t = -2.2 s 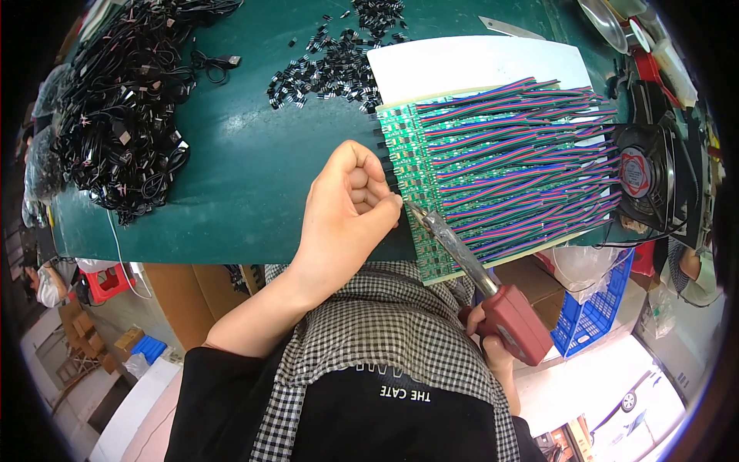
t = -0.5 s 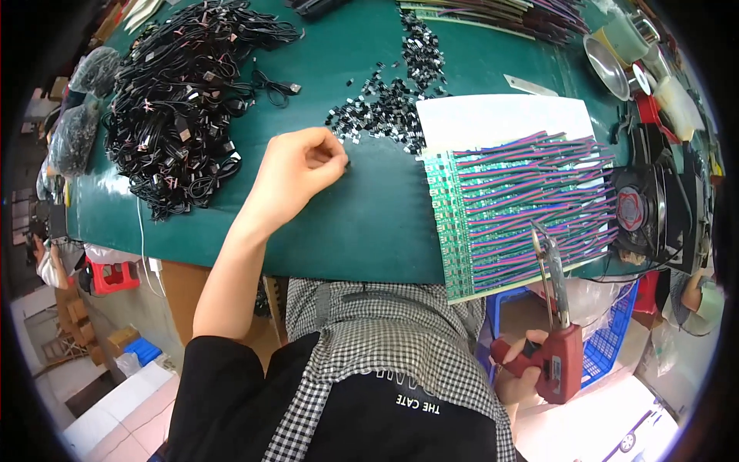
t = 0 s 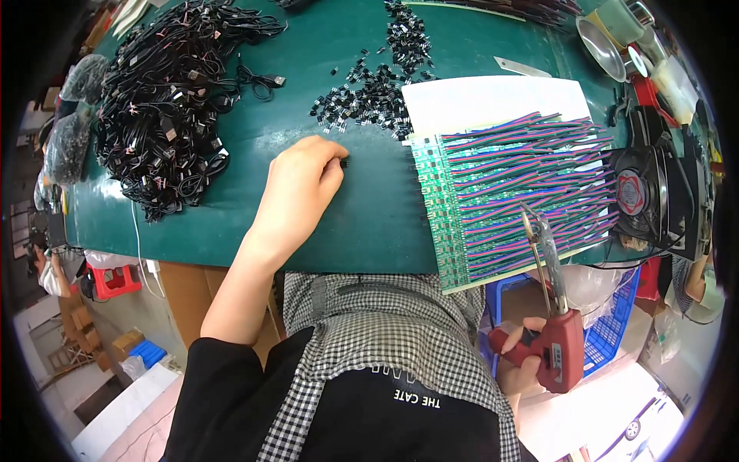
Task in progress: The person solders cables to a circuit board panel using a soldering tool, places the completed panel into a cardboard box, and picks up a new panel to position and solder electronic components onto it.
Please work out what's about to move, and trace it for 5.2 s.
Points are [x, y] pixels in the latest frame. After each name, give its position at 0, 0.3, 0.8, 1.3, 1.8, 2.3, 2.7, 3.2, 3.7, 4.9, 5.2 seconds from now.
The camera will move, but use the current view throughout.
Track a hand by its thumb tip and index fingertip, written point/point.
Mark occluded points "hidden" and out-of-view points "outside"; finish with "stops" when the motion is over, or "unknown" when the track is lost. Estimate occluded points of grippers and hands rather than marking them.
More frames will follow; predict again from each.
red soldering gun: [560, 321] [561, 323] [538, 328] [510, 324] [505, 320] [506, 327] [502, 326] [528, 321] [524, 319] [517, 327] [509, 326]
small black connector: [344, 163] [349, 164] [432, 234] [431, 226] stops
small black connector: hidden hidden hidden hidden hidden hidden hidden hidden [334, 126] [429, 238] [429, 238]
left hand: [334, 162]/[339, 153] [341, 168]/[341, 155] [423, 238]/[421, 231] [422, 230]/[410, 210] [422, 227]/[409, 210] unknown
right hand: [531, 364]/[548, 319] [534, 368]/[537, 321] [518, 376]/[508, 324] [490, 353]/[489, 332] [475, 355]/[481, 336] [479, 356]/[494, 322] [476, 364]/[495, 321] [517, 365]/[503, 319] [516, 366]/[497, 317] [510, 366]/[491, 331] [499, 362]/[488, 336]

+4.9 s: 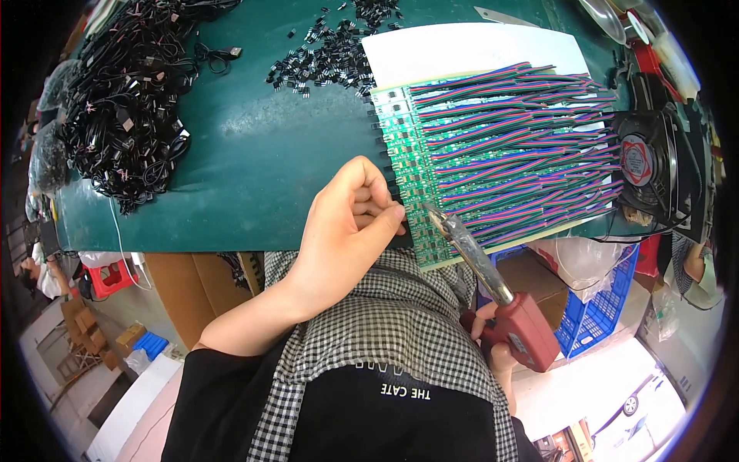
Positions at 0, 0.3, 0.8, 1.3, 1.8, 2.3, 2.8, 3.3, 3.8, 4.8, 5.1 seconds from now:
red soldering gun: [510, 307] [502, 305] [496, 305] [496, 306] [526, 309] [528, 301] [540, 308] [534, 309] [511, 313] [496, 311] [500, 309]
small black connector: hidden hidden hidden hidden hidden hidden [300, 99] [396, 223] [406, 222] stops
right hand: [502, 352]/[482, 310] [490, 346]/[479, 315] [471, 350]/[486, 302] [470, 348]/[488, 303] [512, 360]/[500, 301] [518, 354]/[500, 297] [522, 362]/[505, 303] [519, 360]/[498, 303] [499, 356]/[482, 318] [480, 356]/[487, 308] [482, 356]/[487, 308]

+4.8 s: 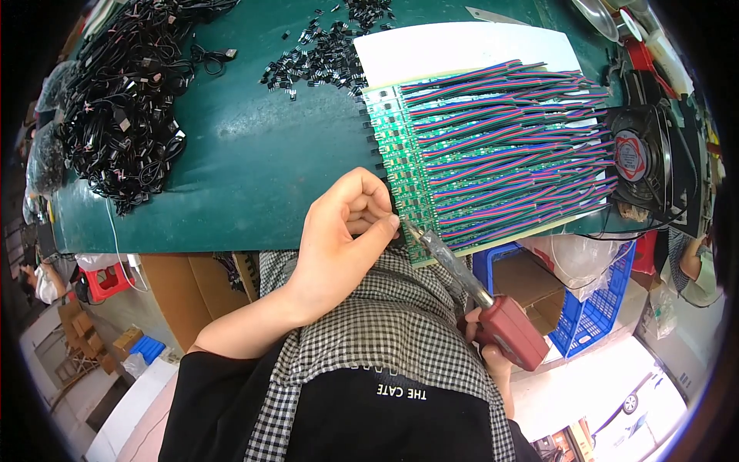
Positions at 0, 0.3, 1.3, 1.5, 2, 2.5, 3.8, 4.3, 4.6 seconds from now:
red soldering gun: [492, 310] [495, 307] [528, 304] [523, 306] [519, 310] [520, 308] [487, 313] [487, 314] [503, 320]
small black connector: [292, 94] [292, 94] [292, 94] [292, 87] [386, 235] [398, 249] [404, 231] stops
left hand: [392, 219]/[384, 210] [393, 219]/[385, 210] [297, 106]/[280, 99] [291, 94]/[282, 91] [376, 222]/[385, 224] [388, 241]/[395, 239] [397, 230]/[381, 227] stops
right hand: [477, 355]/[483, 307] [478, 354]/[482, 307] [518, 355]/[492, 304] [514, 358]/[489, 306] [508, 360]/[486, 308] [509, 360]/[485, 308] [470, 358]/[479, 309] [469, 358]/[481, 310] [481, 361]/[481, 314]

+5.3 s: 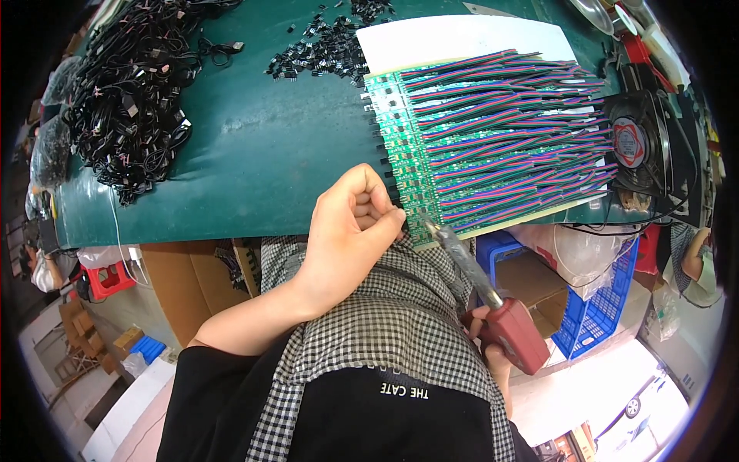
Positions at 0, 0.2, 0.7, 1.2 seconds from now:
red soldering gun: [500, 311] [524, 323] [612, 287] [510, 320]
left hand: [400, 214]/[381, 209] [408, 214]/[391, 207] [379, 207]/[370, 202] [402, 211]/[399, 222]
right hand: [479, 353]/[486, 309] [510, 358]/[494, 318] [620, 306]/[623, 278] [474, 328]/[483, 325]

